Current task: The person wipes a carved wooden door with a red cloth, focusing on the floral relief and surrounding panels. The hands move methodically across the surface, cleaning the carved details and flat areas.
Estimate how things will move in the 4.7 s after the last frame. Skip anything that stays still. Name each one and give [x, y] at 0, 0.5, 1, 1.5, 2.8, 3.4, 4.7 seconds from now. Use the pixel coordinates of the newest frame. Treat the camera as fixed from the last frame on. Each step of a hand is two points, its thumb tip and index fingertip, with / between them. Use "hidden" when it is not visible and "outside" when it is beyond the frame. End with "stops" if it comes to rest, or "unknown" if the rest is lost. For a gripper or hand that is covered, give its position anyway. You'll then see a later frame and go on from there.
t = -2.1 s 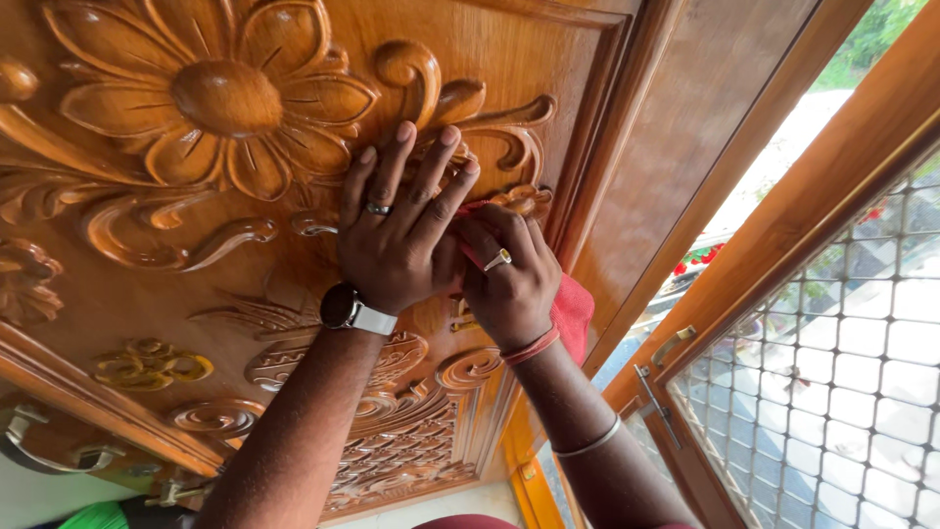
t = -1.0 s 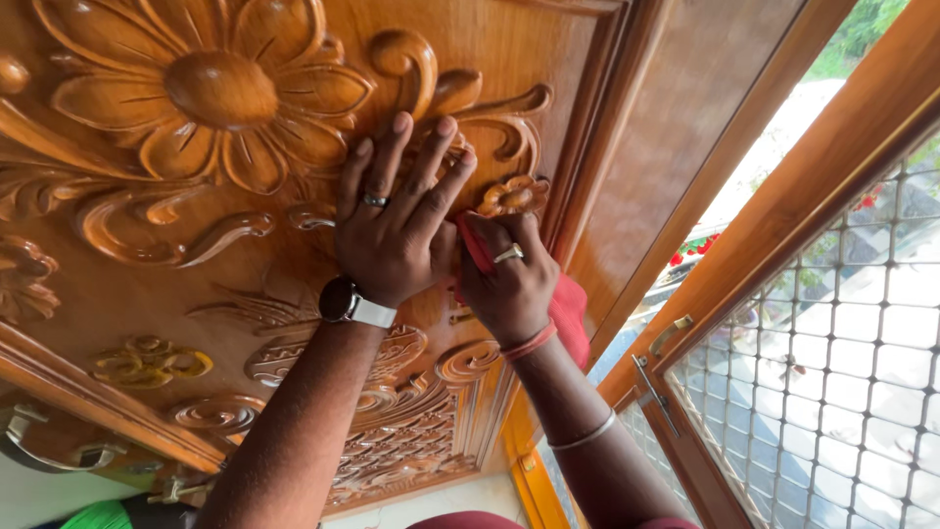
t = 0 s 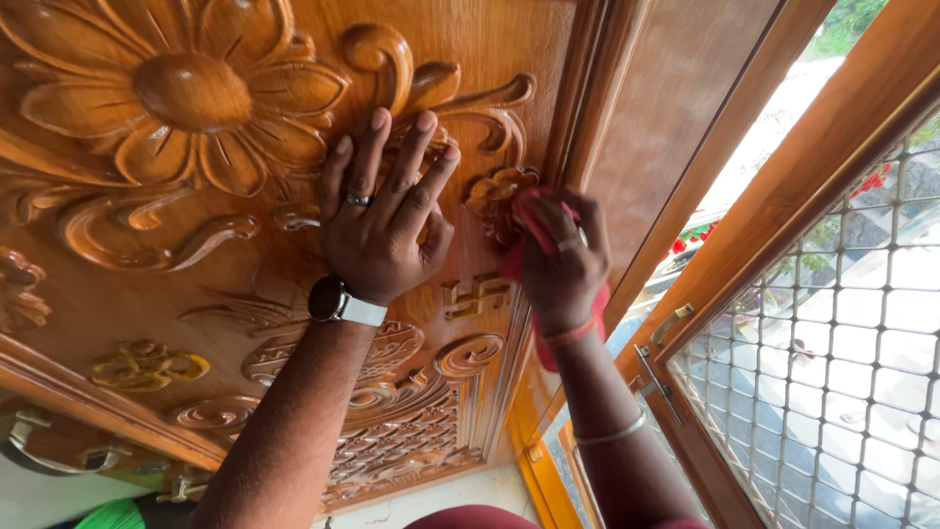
red cloth: [552, 272] [563, 267] [583, 270] [579, 253] [649, 190] [650, 213] [626, 218]
left hand: [421, 195]/[450, 143] [418, 192]/[449, 142] [422, 190]/[450, 141] [424, 187]/[448, 135] [520, 164]/[513, 81] [523, 143]/[505, 58] [512, 171]/[519, 99]
right hand: [529, 219]/[530, 203] [543, 211]/[538, 195] [546, 201]/[542, 188] [550, 198]/[551, 184] [558, 139]/[558, 90] [546, 168]/[553, 127] [543, 171]/[555, 124]

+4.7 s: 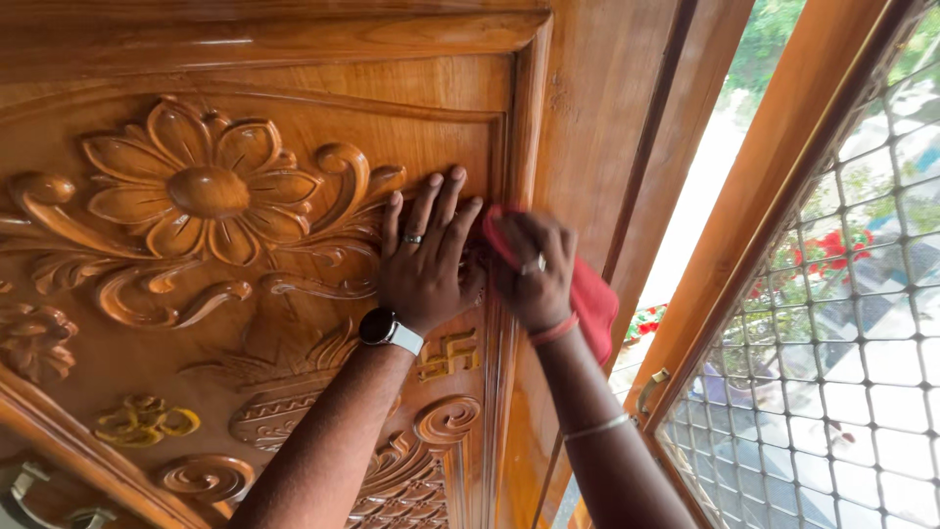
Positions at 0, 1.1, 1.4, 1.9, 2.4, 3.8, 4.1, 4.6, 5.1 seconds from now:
red cloth: [566, 284] [572, 234] [564, 304] [569, 267] [564, 194] [565, 273] [568, 236] [585, 250] [583, 320]
left hand: [471, 251]/[471, 197] [480, 255]/[474, 212] [486, 256]/[479, 216] [486, 259]/[478, 214] [486, 259]/[480, 222] [478, 257]/[474, 242] [483, 256]/[478, 243] [487, 256]/[484, 252] [484, 257]/[483, 251]
right hand: [497, 250]/[499, 214] [518, 196]/[510, 167] [498, 271]/[497, 251] [512, 240]/[509, 207] [526, 161]/[524, 127] [498, 242]/[514, 205] [522, 203]/[520, 162] [537, 231]/[575, 207] [553, 291]/[561, 267]

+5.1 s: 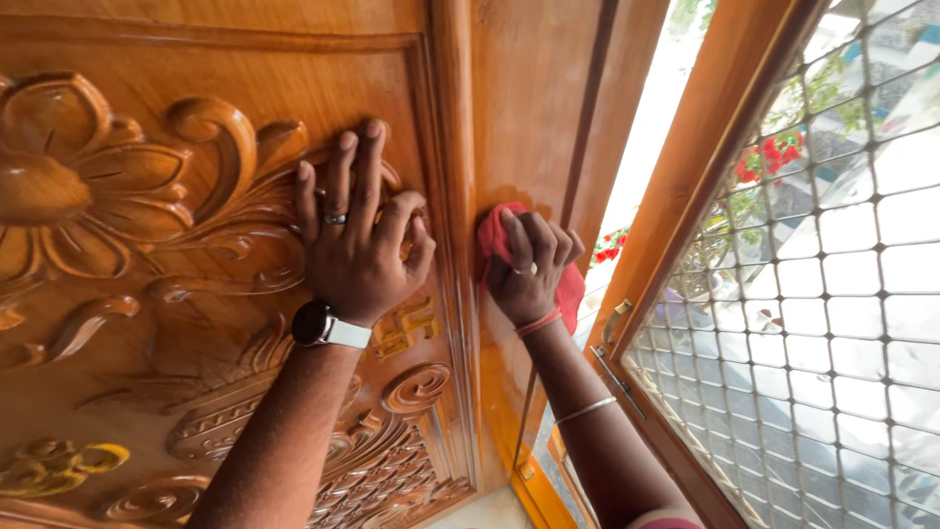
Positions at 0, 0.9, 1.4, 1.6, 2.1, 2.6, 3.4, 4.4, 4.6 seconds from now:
red cloth: [536, 264] [537, 195] [531, 260] [532, 243] [533, 237] [548, 188] [553, 178] [535, 303] [546, 256]
left hand: [408, 212]/[407, 205] [490, 212]/[473, 137] [467, 214]/[472, 146] [468, 216]/[468, 150] [480, 237]/[462, 169] [437, 262]/[447, 213] [439, 257]/[437, 216] [429, 260]/[426, 216] [427, 260]/[423, 218]
right hand: [499, 236]/[503, 209] [511, 160]/[539, 99] [485, 254]/[501, 222] [488, 231]/[507, 196] [482, 237]/[485, 206] [489, 167]/[498, 127] [506, 178]/[500, 139] [484, 313]/[477, 290] [499, 241]/[483, 221]

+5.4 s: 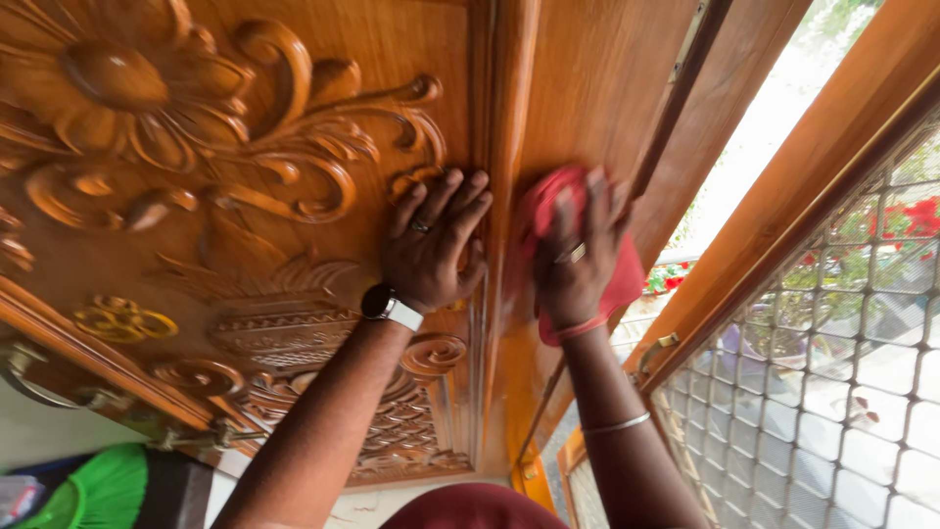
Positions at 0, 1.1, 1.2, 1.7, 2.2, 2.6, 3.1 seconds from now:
red cloth: [579, 248] [546, 297] [550, 284] [550, 313] [531, 313] [564, 274] [567, 284]
left hand: [471, 233]/[481, 187] [483, 254]/[500, 201] [484, 254]/[503, 202] [481, 257]/[506, 208] [484, 254]/[508, 212] stops
right hand: [560, 219]/[563, 188] [529, 253]/[562, 231] [550, 252]/[589, 229] [545, 284]/[576, 260] [516, 283]/[557, 261] [550, 240]/[604, 220] [576, 248]/[628, 226]

